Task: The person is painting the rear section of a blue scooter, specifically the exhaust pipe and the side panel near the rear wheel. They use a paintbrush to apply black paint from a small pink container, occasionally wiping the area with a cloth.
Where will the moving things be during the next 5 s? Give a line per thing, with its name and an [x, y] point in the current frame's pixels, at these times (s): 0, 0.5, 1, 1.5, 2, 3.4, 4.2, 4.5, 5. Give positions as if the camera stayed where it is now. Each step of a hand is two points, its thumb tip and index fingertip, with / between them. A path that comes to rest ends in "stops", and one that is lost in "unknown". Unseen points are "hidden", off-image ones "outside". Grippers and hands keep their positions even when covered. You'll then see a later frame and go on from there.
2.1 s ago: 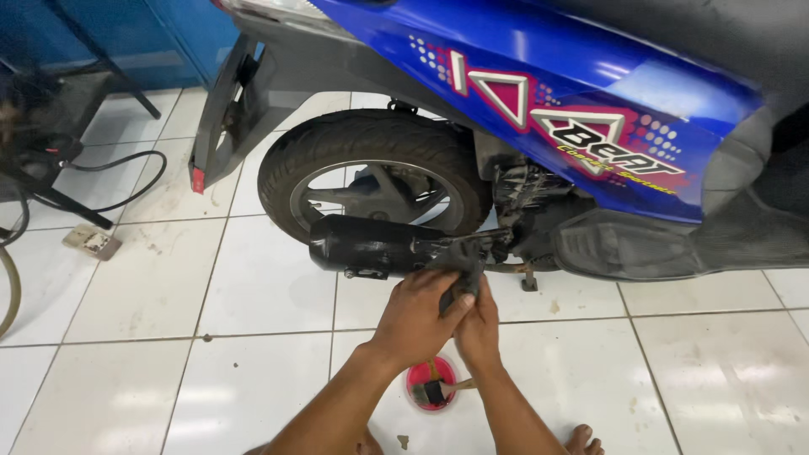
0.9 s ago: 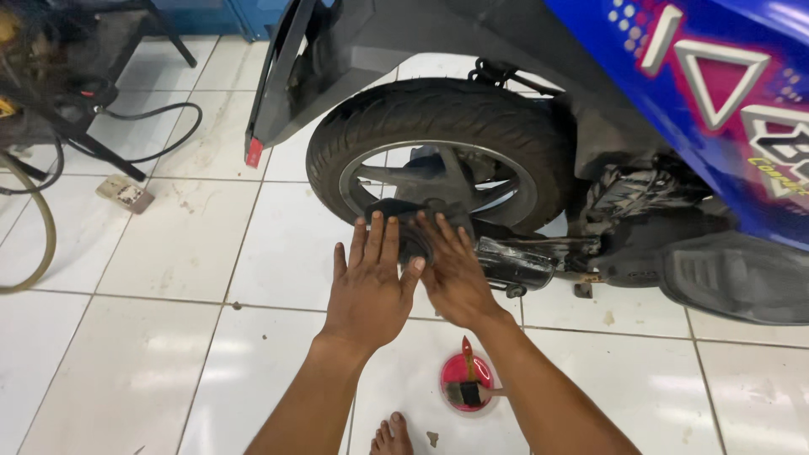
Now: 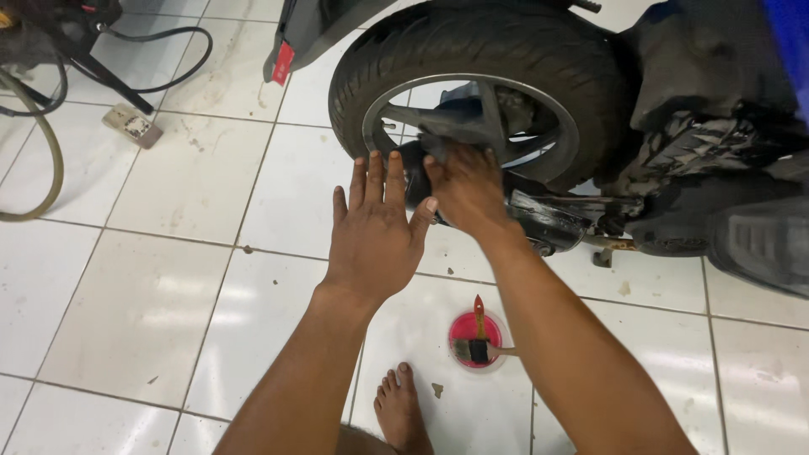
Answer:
dark grey cloth: [453, 136] [475, 200] [538, 231] [534, 220] [529, 221] [539, 234] [526, 227] [479, 195] [457, 191]
left hand: [434, 198]/[392, 158] [460, 196]/[414, 149] [461, 214]/[416, 167] [474, 217]/[431, 169] [483, 216]/[441, 165] [487, 215]/[443, 166] [467, 215]/[423, 166] [456, 200]/[411, 156] [451, 198]/[405, 159]
right hand: [430, 166]/[436, 156] [472, 217]/[468, 189] [546, 244]/[553, 222] [519, 224]/[524, 216] [518, 236]/[535, 213] [567, 224]/[550, 216] [519, 240]/[523, 219] [435, 233]/[438, 194] [414, 243]/[410, 207]

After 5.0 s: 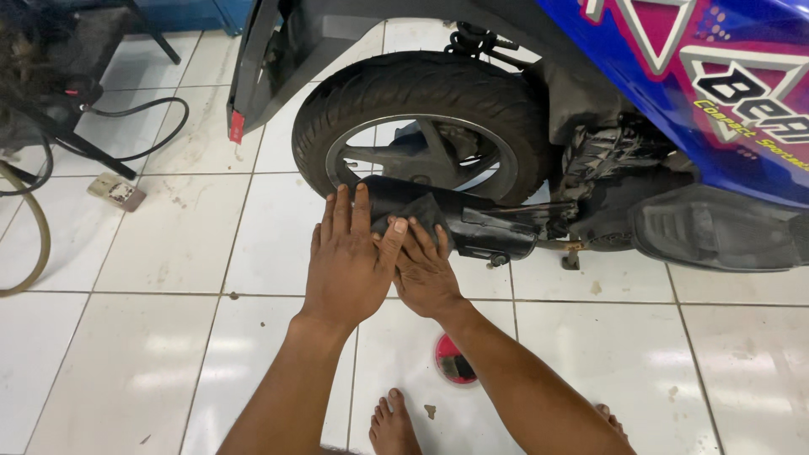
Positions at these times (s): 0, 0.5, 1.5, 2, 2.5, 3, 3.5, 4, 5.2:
dark grey cloth: [421, 215] [444, 248] [486, 222] [524, 237] [584, 150] [585, 151] [594, 168] [582, 162] [563, 190]
left hand: [401, 220]/[361, 191] [384, 242]/[387, 213] [406, 240]/[389, 208] [424, 237]/[400, 199] [438, 229]/[413, 189] [445, 224]/[422, 183] [449, 230]/[429, 181] [443, 229]/[424, 181] [447, 230]/[422, 184]
right hand: [388, 268]/[380, 235] [442, 255]/[433, 245] [497, 235]/[495, 212] [542, 236]/[530, 238] [579, 154]/[629, 128] [558, 169]/[603, 139] [581, 175]/[606, 156] [570, 172]/[583, 155] [586, 183]/[594, 173]

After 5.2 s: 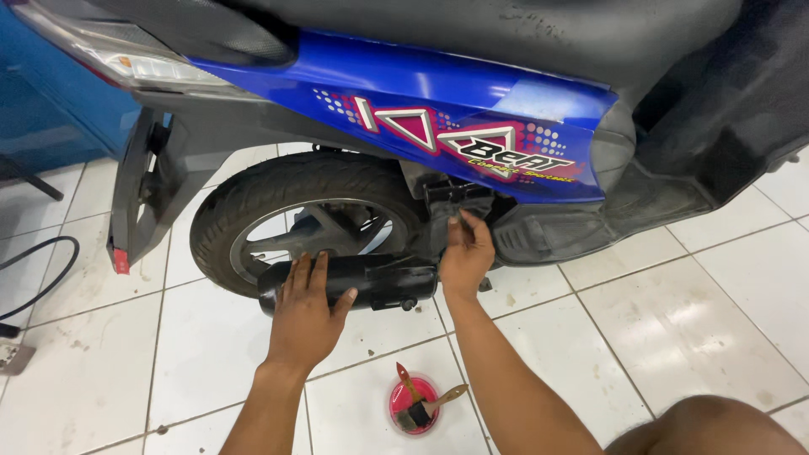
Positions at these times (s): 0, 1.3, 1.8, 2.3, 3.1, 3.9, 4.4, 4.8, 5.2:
dark grey cloth: [442, 230] [460, 215] [457, 212] [467, 200] [454, 225] [444, 217] [460, 195] [445, 203] [446, 209]
left hand: [354, 291]/[323, 257] [356, 294]/[323, 261] [348, 301]/[318, 262] [348, 301]/[317, 266] [348, 302]/[319, 264] [354, 302]/[323, 266] [357, 294]/[326, 256] [371, 298]/[354, 261] [356, 286]/[352, 283]
right hand: [457, 220]/[461, 211] [452, 205]/[473, 201] [452, 207]/[462, 207] [454, 195]/[466, 194] [442, 215]/[458, 215] [427, 215]/[437, 211] [435, 229]/[445, 196] [443, 209]/[449, 189] [443, 209]/[456, 199]

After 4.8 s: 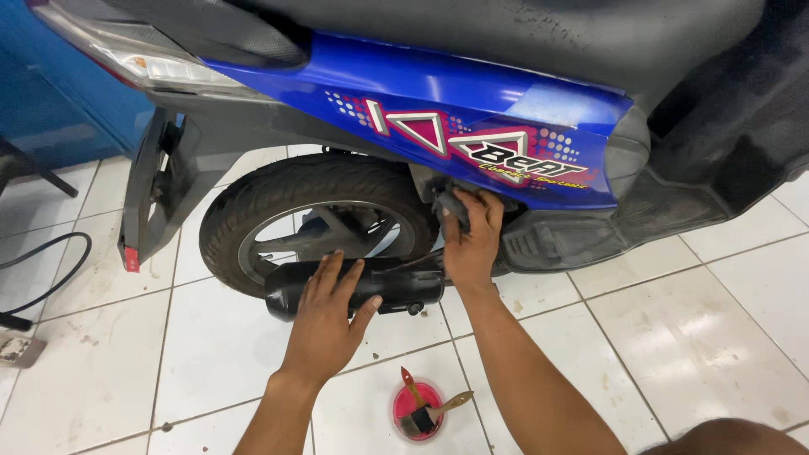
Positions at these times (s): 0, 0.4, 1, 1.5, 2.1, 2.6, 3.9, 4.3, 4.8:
dark grey cloth: [453, 206] [453, 212] [471, 219] [439, 197] [460, 233] [481, 219] [441, 191] [437, 195] [433, 214]
left hand: [376, 300]/[360, 263] [361, 288]/[358, 285] [359, 292]/[350, 288] [368, 293]/[355, 291] [364, 298]/[350, 291] [366, 296]/[353, 290] [373, 300]/[359, 290] stops
right hand: [451, 212]/[457, 193] [451, 213]/[464, 203] [461, 223]/[477, 209] [440, 203]/[431, 190] [463, 227]/[485, 214] [473, 218]/[489, 209] [430, 194]/[453, 193] [429, 198]/[446, 202] [434, 214]/[449, 233]

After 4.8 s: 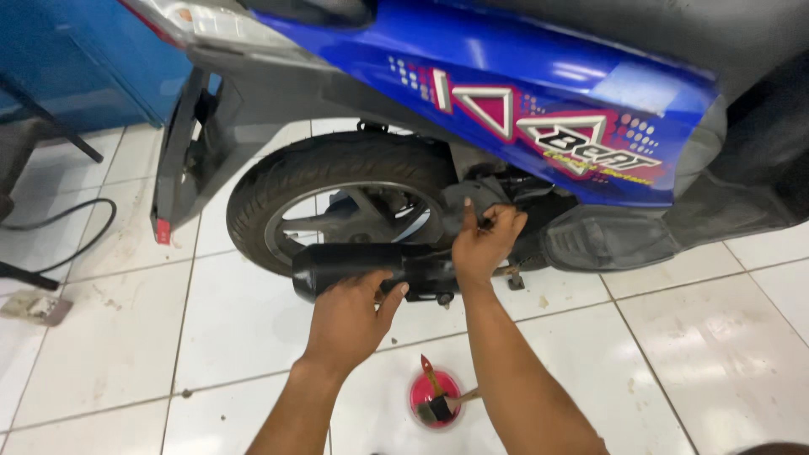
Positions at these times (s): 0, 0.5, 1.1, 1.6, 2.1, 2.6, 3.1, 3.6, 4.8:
dark grey cloth: [470, 201] [466, 207] [470, 212] [465, 246] [446, 263] [441, 279] [448, 283] [442, 276] [452, 318]
left hand: [406, 288]/[389, 279] [409, 288]/[392, 279] [405, 291]/[387, 284] [408, 291]/[391, 283] [405, 294]/[392, 282] [409, 300]/[395, 287] [409, 301]/[393, 288] [415, 302]/[403, 288] [409, 376]/[405, 351]
right hand: [471, 201]/[486, 222] [469, 206]/[485, 224] [480, 229]/[488, 224] [473, 253]/[468, 239] [454, 275]/[456, 259] [459, 289]/[450, 272] [463, 292]/[455, 276] [459, 286]/[450, 269] [460, 326]/[460, 312]

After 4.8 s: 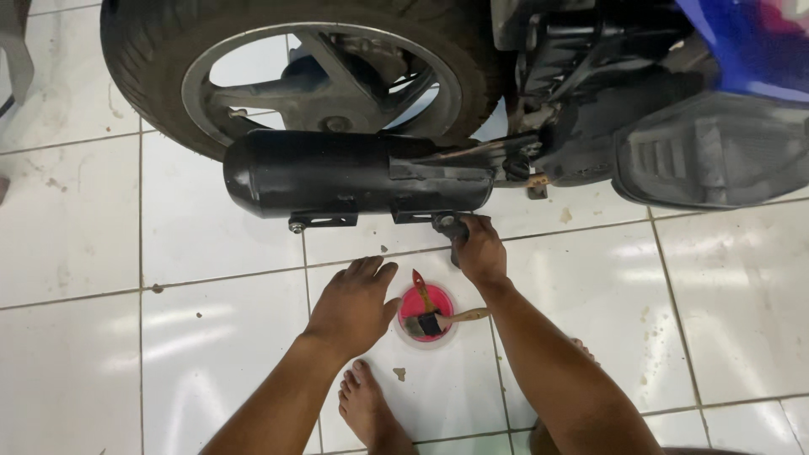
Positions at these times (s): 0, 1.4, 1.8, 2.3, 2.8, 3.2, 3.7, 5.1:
paintbrush with red-tipped yellow handle: [423, 293] [424, 287] [429, 302] [437, 314] [436, 311] [441, 313] [445, 314] [533, 252]
left hand: [394, 300]/[392, 270] [401, 308]/[394, 292] [397, 311]/[390, 292] [400, 307]/[393, 284] [404, 304]/[398, 276] [406, 301]/[402, 272] [405, 301]/[404, 271] [416, 243]/[424, 221]
right hand: [462, 237]/[463, 220] [419, 282]/[427, 275] [429, 300]/[428, 293] [432, 307]/[436, 302] [430, 302]/[434, 299] [433, 301]/[439, 302] [438, 300]/[441, 299] [558, 224]/[537, 233]

